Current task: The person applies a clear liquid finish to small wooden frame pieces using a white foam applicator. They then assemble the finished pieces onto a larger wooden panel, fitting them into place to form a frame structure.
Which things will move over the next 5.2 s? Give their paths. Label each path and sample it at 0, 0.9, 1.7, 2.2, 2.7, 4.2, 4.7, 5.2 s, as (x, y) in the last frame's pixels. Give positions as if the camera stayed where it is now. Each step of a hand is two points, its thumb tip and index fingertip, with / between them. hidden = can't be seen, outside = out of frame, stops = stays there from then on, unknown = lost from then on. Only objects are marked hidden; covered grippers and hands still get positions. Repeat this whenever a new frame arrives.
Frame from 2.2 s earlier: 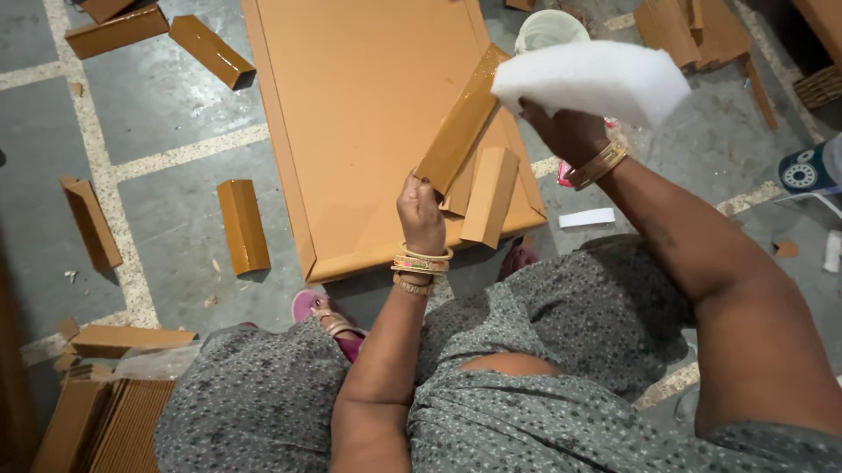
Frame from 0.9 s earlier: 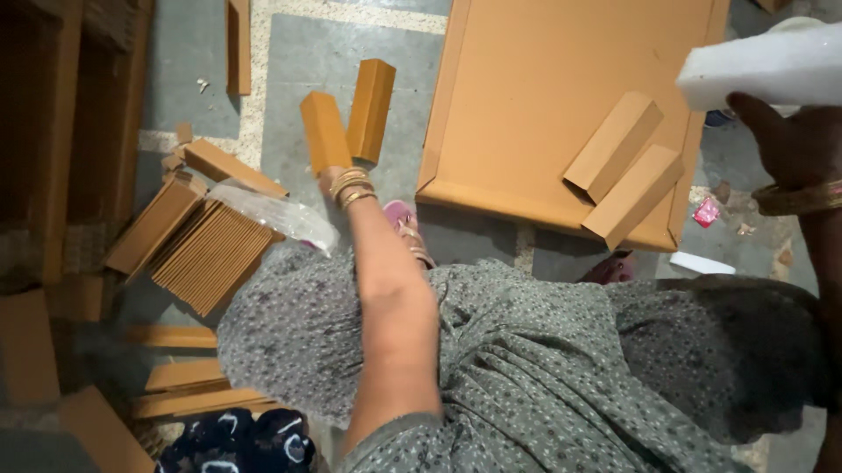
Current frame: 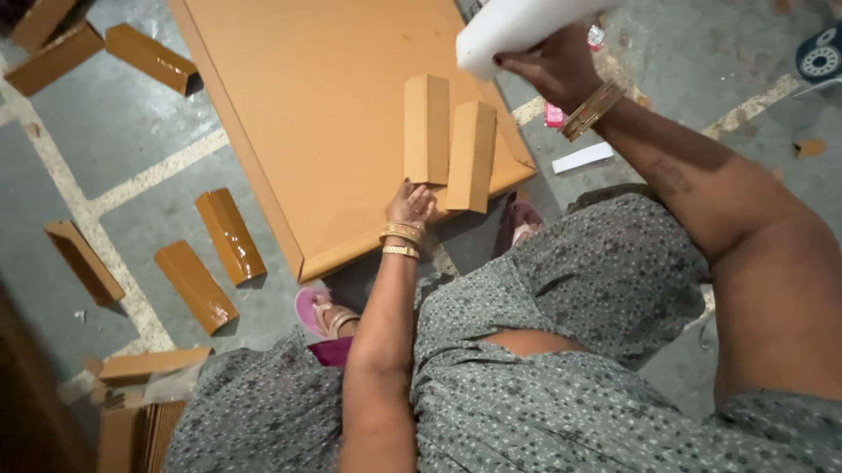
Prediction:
white foam applicator: (526, 20) (583, 15) (476, 173) (523, 50) outside outside outside (453, 68)
brown angled frame piece: (426, 129) (454, 88) (551, 63) (557, 101) (489, 83) (452, 20) (417, 68) (399, 107)
left hand: (406, 180)/(414, 183) (410, 150)/(415, 154) (430, 137)/(450, 140) (429, 153)/(439, 146) (414, 161)/(420, 168) (402, 147)/(411, 157) (390, 161)/(398, 171) (389, 173)/(400, 190)
right hand: (502, 62)/(504, 34) (513, 69)/(513, 59) (503, 123)/(504, 111) (493, 106)/(501, 81) (594, 18)/outside outside (487, 30)/(487, 11) (434, 125)/(434, 103)

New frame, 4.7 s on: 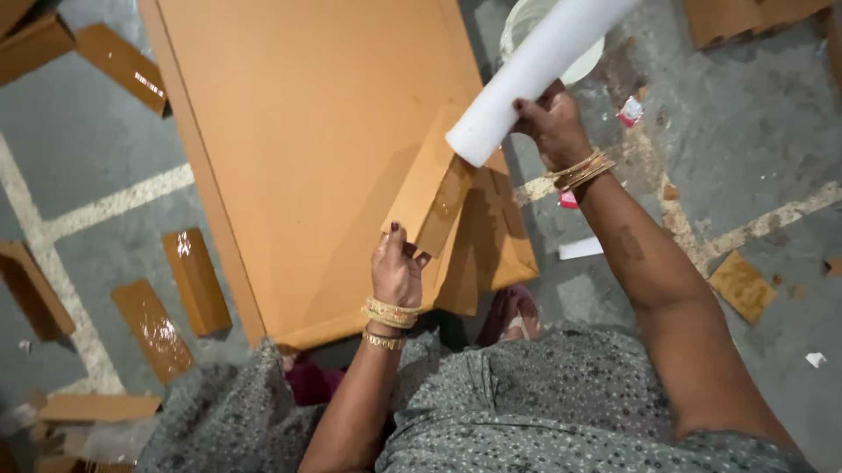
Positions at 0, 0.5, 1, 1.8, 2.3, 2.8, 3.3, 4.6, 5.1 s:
white foam applicator: (542, 66) (474, 134) (488, 69) (448, 102) (459, 121) (470, 203) (492, 174) (540, 67) (521, 107)
brown angled frame piece: (432, 192) (418, 216) (418, 202) (408, 218) (406, 230) (417, 171) (414, 170) (423, 199) (410, 210)
left hand: (394, 224)/(401, 235) (392, 233)/(401, 251) (396, 240)/(404, 257) (392, 235)/(398, 254) (419, 252)/(406, 234) (421, 253)/(408, 237) (421, 252)/(409, 228) (409, 261)/(401, 245) (398, 247)/(382, 250)
right hand: (517, 104)/(520, 79) (445, 189)/(449, 167) (456, 125)/(471, 84) (419, 173)/(427, 141) (415, 204)/(415, 190) (414, 217)/(414, 198) (424, 230)/(424, 214) (485, 113)/(508, 89) (469, 157)/(481, 133)

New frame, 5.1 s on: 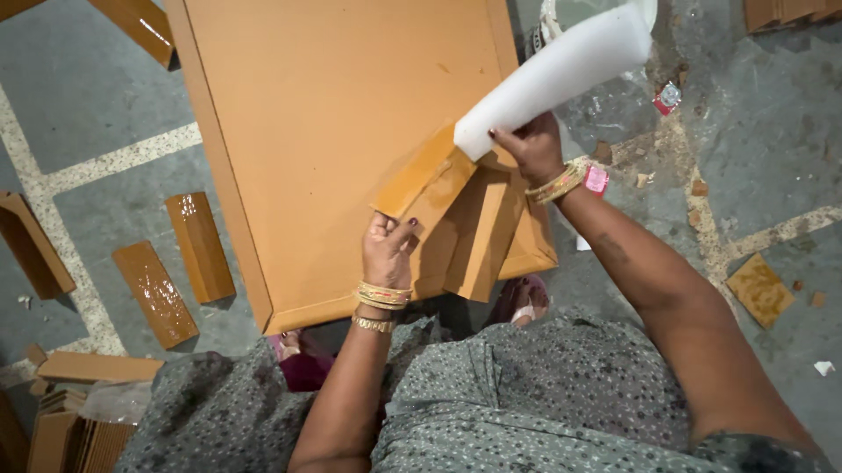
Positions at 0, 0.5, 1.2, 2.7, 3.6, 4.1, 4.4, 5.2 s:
white foam applicator: (555, 76) (546, 131) (526, 243) (526, 168) (554, 68) (546, 48) (533, 70) (547, 73)
brown angled frame piece: (428, 180) (427, 165) (443, 167) (434, 182) (425, 190) (448, 190) (444, 199) (442, 194)
left hand: (413, 217)/(396, 219) (397, 206)/(405, 211) (407, 208)/(414, 216) (395, 210)/(397, 220) (391, 223)/(393, 235) (428, 232)/(426, 241) (426, 233)/(426, 241) (424, 227)/(419, 240)
right hand: (494, 128)/(509, 103) (468, 191)/(472, 172) (455, 228)/(456, 205) (486, 183)/(489, 173) (494, 117)/(514, 92) (490, 101)/(513, 76) (477, 118)/(484, 96) (481, 127)/(487, 110)

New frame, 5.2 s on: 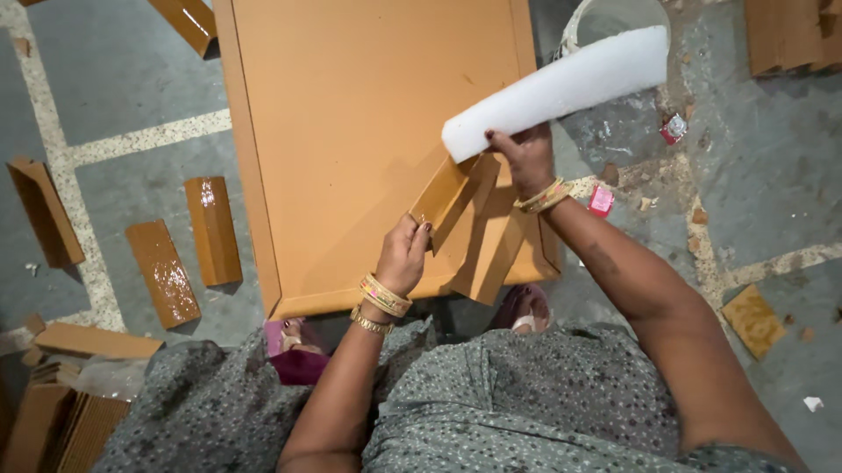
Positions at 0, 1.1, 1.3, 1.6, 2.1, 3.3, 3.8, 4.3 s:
white foam applicator: (559, 88) (543, 114) (539, 134) (530, 184) (527, 234) (521, 234) (522, 268) (523, 267)
brown angled frame piece: (447, 194) (326, 246) (324, 259) (301, 237) (333, 231) (395, 191) (382, 201) (388, 163)
left hand: (427, 224)/(421, 237) (421, 220)/(430, 213) (433, 221)/(436, 201) (429, 244)/(430, 194) (422, 245)/(433, 215) (387, 207)/(394, 211) stops
right hand: (491, 133)/(499, 118) (471, 163)/(478, 153) (461, 184)/(465, 173) (452, 213)/(452, 189) (480, 233)/(460, 204) (459, 233)/(454, 210) (466, 245)/(458, 214) (462, 238)/(460, 206)

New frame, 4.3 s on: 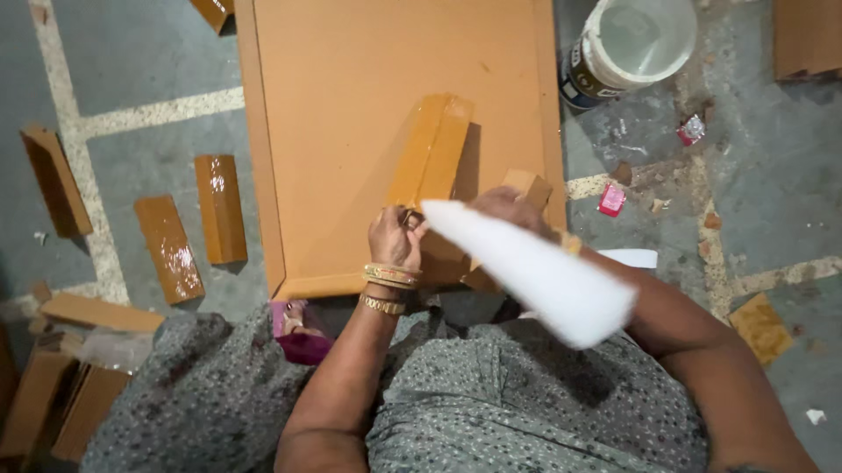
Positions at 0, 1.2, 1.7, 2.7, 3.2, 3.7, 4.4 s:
white foam applicator: (533, 269) (592, 70) (584, 74) (804, 102) outside (708, 8) (676, 31)
brown angled frame piece: (432, 151) (234, 146) (142, 106) (159, 129) stops
brown angled frame piece: (510, 217) (510, 217) (510, 217) (523, 204) (491, 192) (496, 174) (527, 138)
left hand: (397, 203)/(403, 207) (242, 193)/(247, 189) (148, 142)/(164, 150) (471, 244)/(476, 257) (435, 222)/(431, 235) (447, 204)/(440, 212) (469, 169)/(457, 184)
right hand: (473, 237)/(473, 204) (540, 103)/(558, 86) (541, 109)/(552, 97) (741, 81)/(759, 74) (619, 25)/(634, 9) (684, 17)/(690, 12) (679, 24)/(671, 29)

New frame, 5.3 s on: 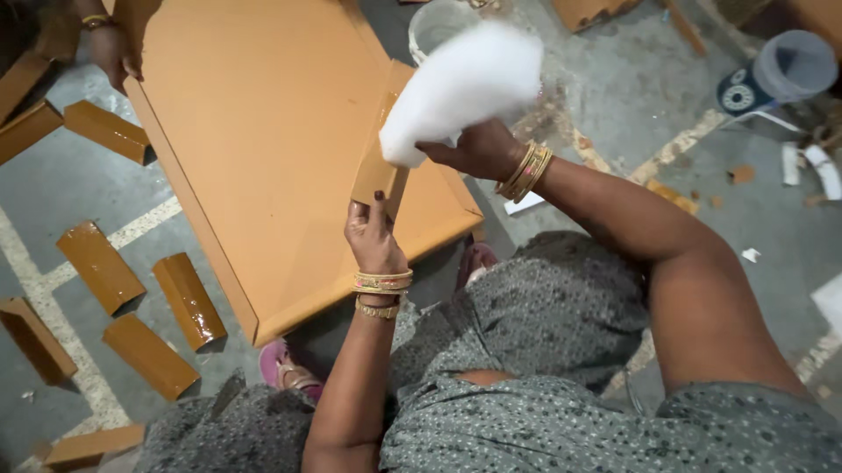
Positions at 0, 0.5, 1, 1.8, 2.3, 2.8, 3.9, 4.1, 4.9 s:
white foam applicator: (460, 87) (474, 28) (454, 49) (469, 92) (473, 78) (481, 178) (497, 190) (508, 133) (547, 28)
brown angled frame piece: (383, 151) (404, 148) (401, 165) (388, 151) (379, 167) (377, 152) (366, 152) (371, 154) (394, 158)
left hand: (377, 195)/(377, 185) (395, 203)/(394, 190) (400, 203)/(399, 195) (419, 206)/(394, 179) (397, 197)/(388, 188) (365, 208)/(371, 198) (368, 215)/(367, 197) (372, 218)/(372, 199) (397, 224)/(394, 199)
right hand: (427, 149)/(423, 116) (462, 53)/(480, 10) (436, 92)/(450, 53) (413, 165)/(417, 151) (436, 122)/(431, 102) (420, 159)/(417, 135) (418, 185)/(412, 169) (438, 129)/(436, 114) (468, 72)/(473, 60)

